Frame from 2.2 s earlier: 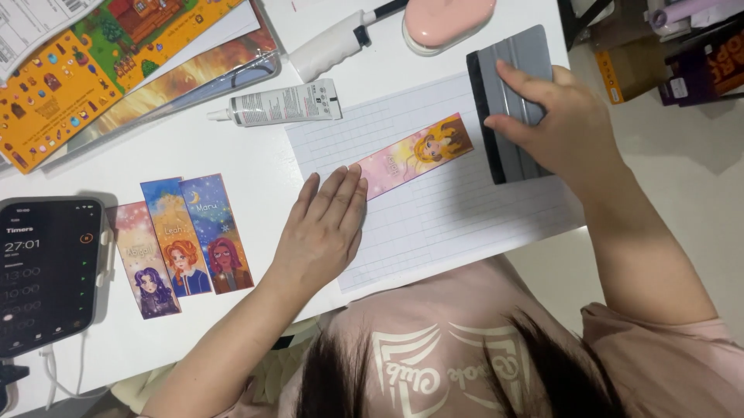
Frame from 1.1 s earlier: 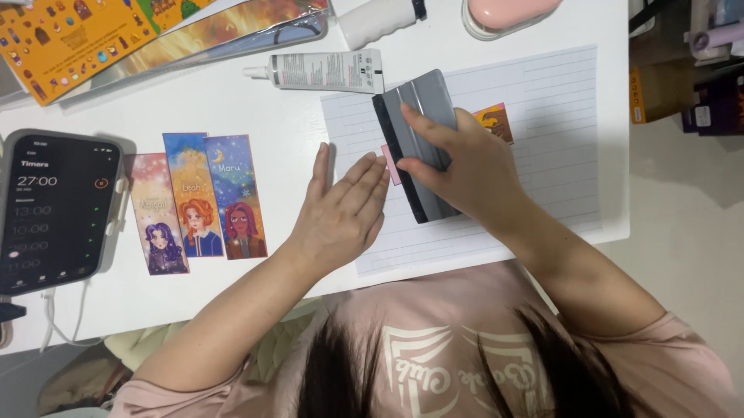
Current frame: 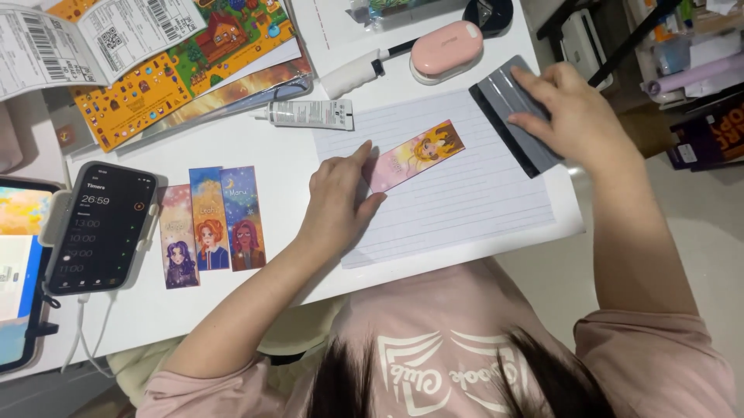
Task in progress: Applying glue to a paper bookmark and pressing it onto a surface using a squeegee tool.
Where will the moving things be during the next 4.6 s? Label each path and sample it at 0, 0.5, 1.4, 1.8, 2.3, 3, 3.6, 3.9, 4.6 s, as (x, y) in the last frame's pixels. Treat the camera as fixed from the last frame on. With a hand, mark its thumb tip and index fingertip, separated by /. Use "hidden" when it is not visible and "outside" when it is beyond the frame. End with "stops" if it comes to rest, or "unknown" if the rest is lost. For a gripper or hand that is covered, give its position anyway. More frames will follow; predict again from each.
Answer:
gray squeegee: (522, 116) (523, 120) (523, 120) (523, 120) (523, 120) (523, 120) (512, 113) (516, 111) (420, 116)
pink bookmark with blonde girl: (413, 157) (411, 161) (411, 152) (407, 157) (416, 163) (398, 167) (419, 164) stops
left hand: (380, 197)/(367, 145) (373, 187)/(350, 136) (374, 220)/(355, 162) (373, 192)/(370, 184) (387, 195)/(386, 192) (389, 203)/(371, 149) (419, 118)/(419, 93) (448, 232)/(447, 193) (446, 250)/(438, 200)
right hand: (513, 119)/(517, 69) (439, 168)/(416, 132) (435, 151)/(436, 151) (433, 152)/(432, 154) (438, 156)/(437, 155) (434, 158)/(437, 163) (496, 132)/(542, 82) (499, 127)/(546, 83) (408, 143)/(420, 90)

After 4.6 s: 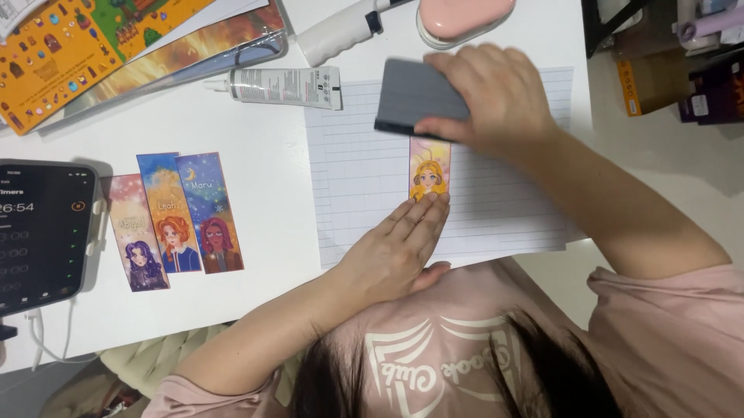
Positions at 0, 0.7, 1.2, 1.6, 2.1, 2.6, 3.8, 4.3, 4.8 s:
gray squeegee: (432, 100) (450, 56) (437, 91) (431, 163) (524, 109) (512, 79) stops
pink bookmark with blonde girl: (430, 157) (430, 157) (430, 157) (430, 157) (430, 157) (418, 172) (386, 254) (404, 220) (399, 180)
lined paper sheet: (439, 168) (439, 168) (439, 168) (438, 166) (413, 179) stops
left hand: (452, 265)/(447, 207) (437, 273)/(432, 226) (429, 274)/(411, 223) (431, 269)/(408, 219) (419, 274)/(392, 225) (394, 257)/(346, 221) (366, 256)/(364, 251) (336, 240)/(335, 232) (327, 252)/(333, 263)
right hand: (415, 132)/(434, 59) (433, 84)/outside (427, 116)/(428, 38) (421, 191)/(415, 118) (515, 103)/(544, 40) (449, 188)/(408, 168) (411, 269)/(380, 254) (433, 217)/(398, 170) (473, 153)/(487, 155)

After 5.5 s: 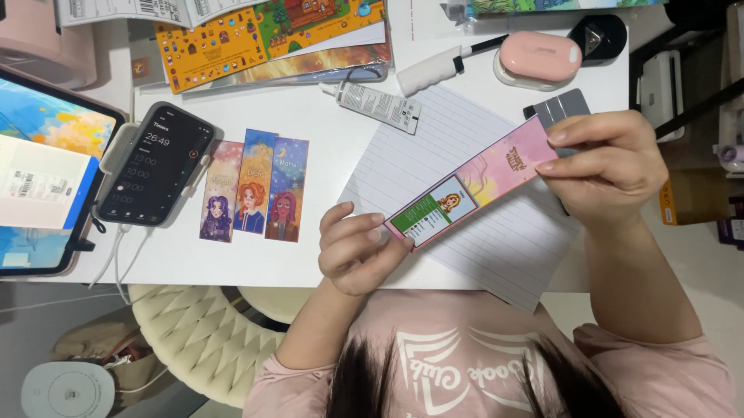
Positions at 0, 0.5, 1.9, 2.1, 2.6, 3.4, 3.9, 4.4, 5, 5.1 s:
pink bookmark with blonde girl: (471, 183) (469, 182) (477, 212) (496, 205) (457, 223) (455, 221) (470, 185) (484, 180) stops
set of three character bookmarks: (253, 186) (253, 186) (253, 186) (253, 186) (253, 186) (253, 186) (254, 182) (250, 184) (281, 175) (282, 177)
left hand: (404, 222)/(407, 244) (403, 220)/(402, 226) (418, 247)/(438, 233) (376, 244)/(387, 241) (449, 260)/(444, 250) (441, 232)/(442, 245) (236, 203)/(199, 199) (234, 210)/(191, 186) (291, 211)/(238, 171) (294, 212)/(243, 174)
right hand: (532, 156)/(547, 165) (536, 159)/(545, 158) (523, 152)/(525, 135) (546, 141)/(544, 120) (499, 201)/(501, 150) (441, 237)/(433, 208) (465, 174)/(462, 184) (486, 170)/(475, 173) (480, 172)/(484, 184) (481, 170)/(483, 180)

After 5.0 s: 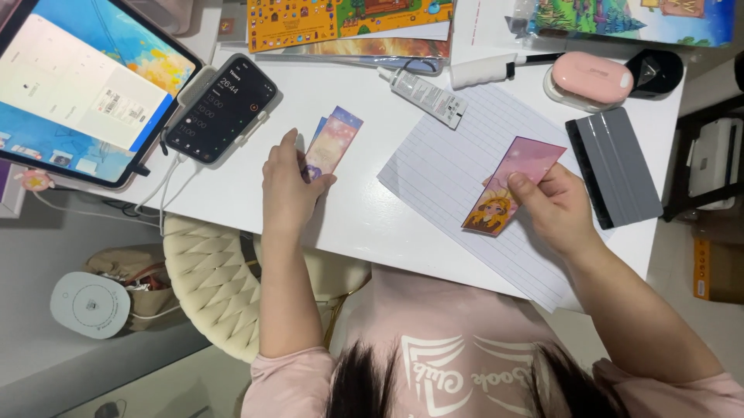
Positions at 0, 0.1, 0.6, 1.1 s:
left hand: (329, 181)/(292, 135) (332, 183)/(295, 139) (326, 175)/(297, 145) (318, 161)/(301, 151)

